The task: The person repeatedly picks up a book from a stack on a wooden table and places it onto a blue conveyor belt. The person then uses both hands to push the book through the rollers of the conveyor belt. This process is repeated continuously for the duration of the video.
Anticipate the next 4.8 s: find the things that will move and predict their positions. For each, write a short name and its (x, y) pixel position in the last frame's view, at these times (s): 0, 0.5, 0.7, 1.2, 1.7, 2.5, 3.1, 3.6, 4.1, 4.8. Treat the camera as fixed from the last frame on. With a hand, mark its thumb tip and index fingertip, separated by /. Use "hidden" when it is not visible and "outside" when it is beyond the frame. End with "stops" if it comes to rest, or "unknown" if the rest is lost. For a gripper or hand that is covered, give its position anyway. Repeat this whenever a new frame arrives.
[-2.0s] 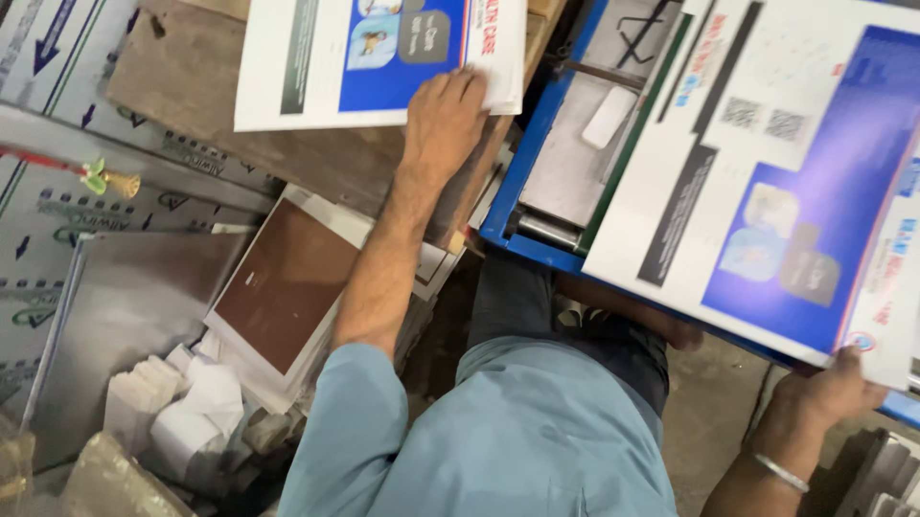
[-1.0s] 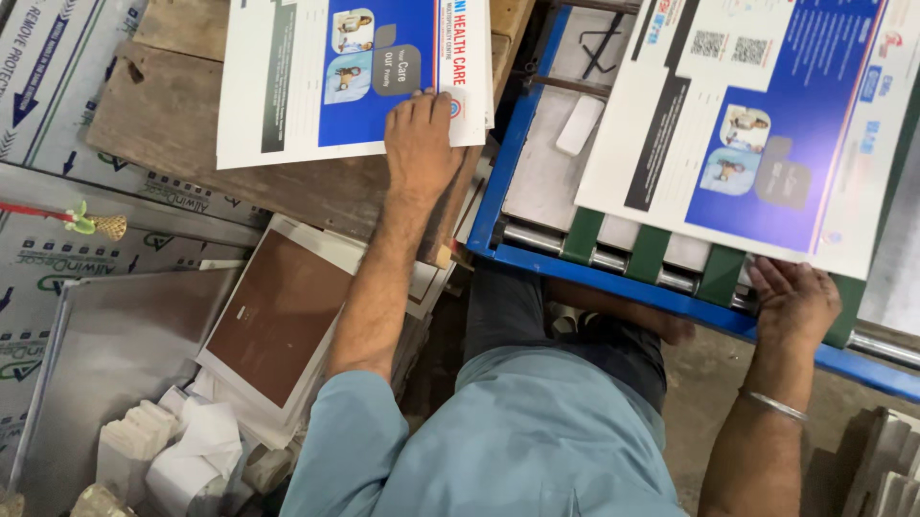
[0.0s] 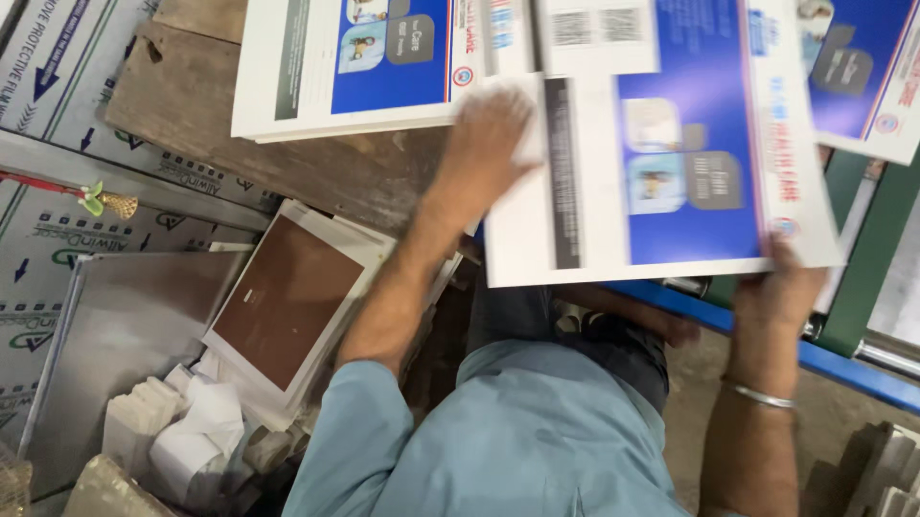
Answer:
printed health care sheet: (654, 115) (778, 137) (758, 171) (764, 154) (760, 99) (835, 78) (835, 78) hidden hidden hidden
printed health care sheet: (367, 50) (367, 50) (367, 50) (367, 50) (370, 56) (427, 69) (703, 109) (759, 185) (770, 119) (764, 64)
left hand: (541, 170)/(530, 105) (465, 116)/(465, 90) (466, 117)/(465, 88) (463, 121)/(467, 89) (485, 116)/(466, 87) (514, 143)/(524, 103) (470, 123)/(455, 79) (468, 118)/(460, 86) (473, 114)/(456, 80) (473, 119)/(450, 84)
right hand: (774, 235)/(797, 203) (858, 296)/(883, 280) (823, 338)/(845, 323) (827, 308)/(847, 292) (813, 268)/(803, 256) (641, 244)/(627, 224) (829, 255)/(850, 237) (815, 345)/(820, 329) (838, 270)/(854, 258) (784, 309)/(778, 300)

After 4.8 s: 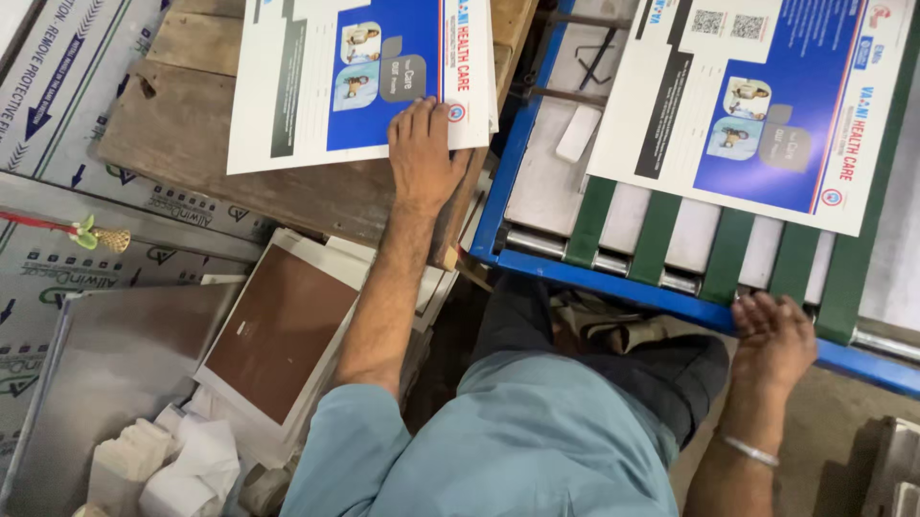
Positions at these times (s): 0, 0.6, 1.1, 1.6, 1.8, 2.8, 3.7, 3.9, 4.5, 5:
printed health care sheet: (359, 65) (355, 86) (577, 122) (753, 169) (741, 160) (784, 62) (784, 62) (784, 62) hidden hidden
printed health care sheet: hidden hidden (338, 85) (338, 85) (338, 85) (338, 85) (517, 131) (664, 141) (742, 166) (775, 96)
left hand: (469, 136)/(446, 103) (436, 107)/(433, 80) (599, 262)/(608, 201) (456, 126)/(449, 95) (455, 133)/(452, 107) (461, 140)/(433, 101) (597, 261)/(602, 188) (501, 152)/(469, 91) (467, 143)/(464, 111) (468, 138)/(460, 118)
right hand: (789, 306)/(782, 298) (704, 284)/(694, 272) (702, 232)/(714, 209) (828, 324)/(860, 300) (825, 319)/(847, 298) (769, 276)/(761, 268) (687, 224)/(696, 195) (833, 251)/(848, 226) (822, 330)/(843, 312) (835, 253)/(844, 237)

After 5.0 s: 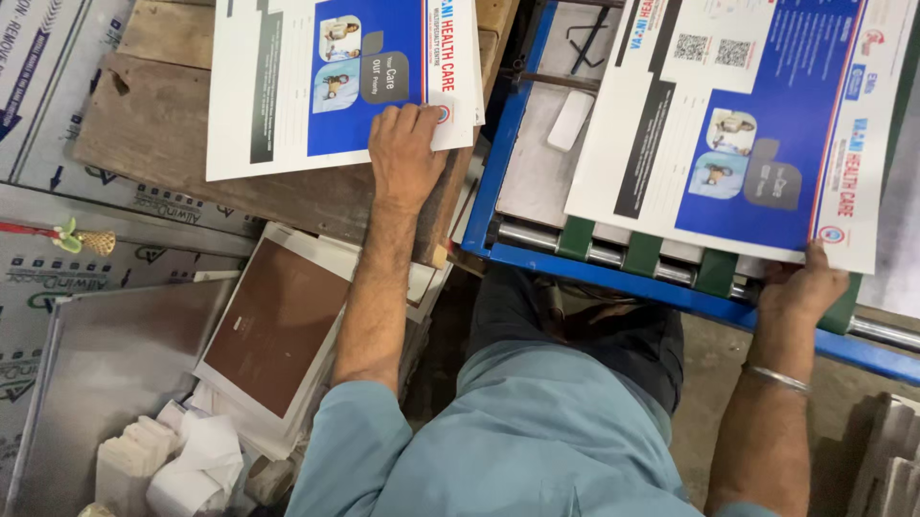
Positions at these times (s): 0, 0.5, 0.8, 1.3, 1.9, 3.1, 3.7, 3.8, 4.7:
printed health care sheet: (740, 89) (760, 62) (760, 62) (760, 62) hidden hidden hidden hidden hidden
printed health care sheet: (341, 69) (335, 61) (383, 79) (653, 85) (729, 128) (761, 51) (761, 51) (761, 51) hidden
printed health care sheet: hidden hidden (335, 67) (335, 67) (335, 67) (340, 57) (477, 87) (495, 92) (720, 152)
left hand: (447, 133)/(438, 113) (428, 145)/(428, 111) (468, 159)/(465, 122) (488, 153)/(466, 105) (432, 130)/(425, 94) (424, 136)/(423, 98) (591, 251)/(579, 183) (591, 254)/(588, 185) (444, 130)/(437, 109)
right hand: (818, 237)/(827, 221) (783, 255)/(774, 246) (660, 235)/(649, 218) (770, 225)/(794, 195) (812, 280)/(839, 269) (792, 244)/(778, 239) (614, 217)/(596, 194) (636, 207)/(639, 179) (815, 309)/(837, 293)

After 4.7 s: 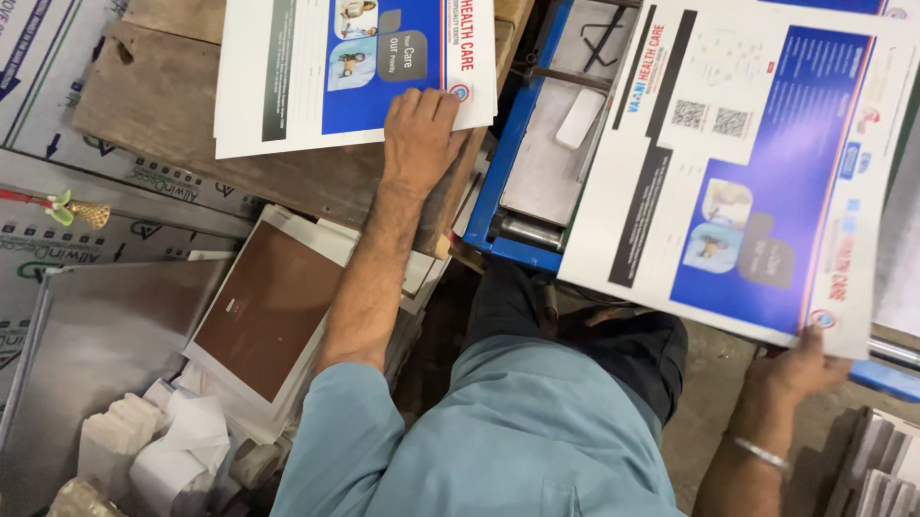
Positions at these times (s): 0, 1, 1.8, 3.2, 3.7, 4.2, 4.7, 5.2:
printed health care sheet: (736, 165) (775, 73) (775, 73) hidden hidden hidden hidden hidden
printed health care sheet: (356, 57) (356, 57) (362, 46) (767, 134) (779, 75) (788, 53) (788, 53) hidden
printed health care sheet: hidden hidden hidden (360, 45) (368, 36) (369, 37) (449, 58) (739, 79)
left hand: (460, 124)/(454, 103) (475, 135)/(451, 95) (470, 133)/(446, 102) (455, 122)/(457, 92) (451, 141)/(461, 111) (455, 139)/(459, 108) (529, 186)/(528, 146) (479, 139)/(461, 90)
right hand: (813, 326)/(836, 311) (803, 281)/(802, 274) (726, 291)/(721, 281) (849, 304)/(883, 300) (869, 217)/(884, 197) (771, 251)/(757, 244) (635, 236)/(618, 212) (819, 230)/(849, 220)

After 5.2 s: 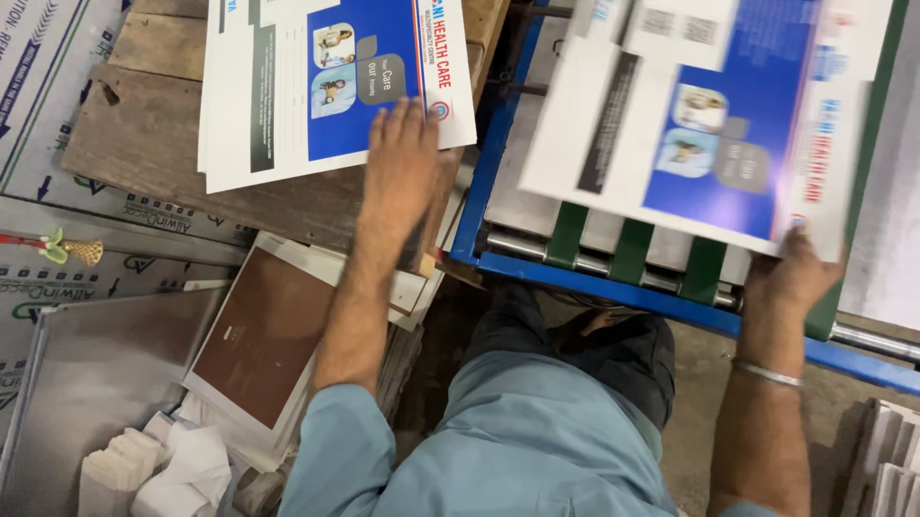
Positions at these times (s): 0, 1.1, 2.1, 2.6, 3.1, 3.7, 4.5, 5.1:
printed health care sheet: (704, 83) (730, 95) (761, 51) hidden hidden hidden hidden hidden
printed health care sheet: (338, 72) (338, 77) (496, 77) (746, 104) (714, 172) (725, 111) (714, 72) hidden
printed health care sheet: hidden hidden (341, 79) (341, 79) (341, 79) (341, 86) (433, 94) (720, 99)
left hand: (456, 155)/(436, 110) (445, 152)/(436, 126) (592, 254)/(596, 194) (427, 139)/(433, 104) (448, 148)/(437, 121) (439, 151)/(431, 116) (540, 191)/(536, 151) (432, 127)/(425, 95)
right hand: (797, 224)/(826, 213) (825, 230)/(837, 212) (613, 208)/(606, 186) (830, 247)/(852, 240) (794, 324)/(809, 307) (802, 251)/(813, 235) (632, 235)/(616, 214) (823, 238)/(841, 216)

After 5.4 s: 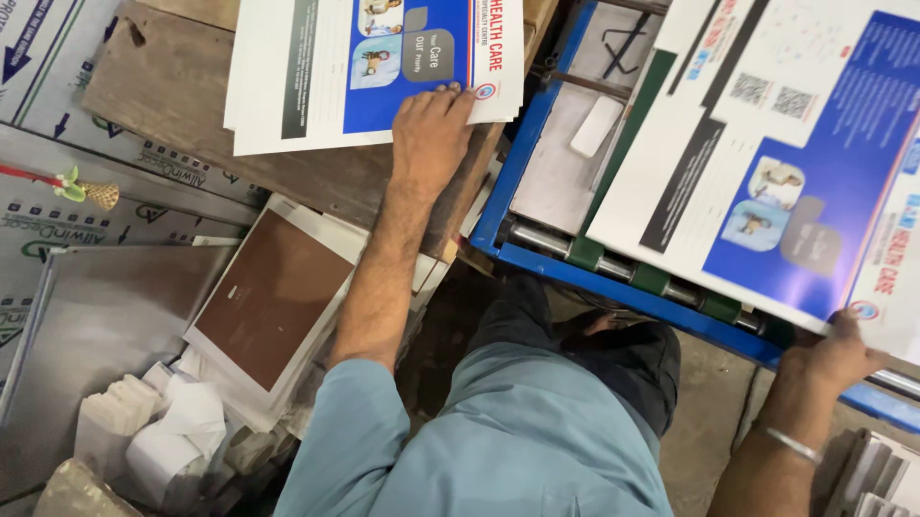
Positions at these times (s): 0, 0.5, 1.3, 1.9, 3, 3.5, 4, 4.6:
printed health care sheet: (783, 151) (750, 192) (783, 105) (790, 73) hidden hidden hidden hidden
printed health care sheet: (377, 57) (377, 57) (383, 41) (386, 15) (715, 108) (748, 178) (765, 106) (801, 60)
printed health care sheet: hidden hidden hidden hidden (373, 73) (390, 64) (392, 31) (398, 12)
left hand: (469, 119)/(471, 93) (482, 128)/(471, 94) (480, 132)/(464, 97) (473, 139)/(456, 103) (496, 154)/(471, 100) (468, 136)/(470, 110) (477, 135)/(464, 107) (466, 152)/(460, 114)
right hand: (846, 311)/(879, 299) (804, 359)/(831, 340) (834, 281)/(815, 272) (740, 308)/(733, 296) (811, 273)/(838, 248) (803, 339)/(824, 324) (814, 260)/(815, 247) (777, 255)/(770, 245)

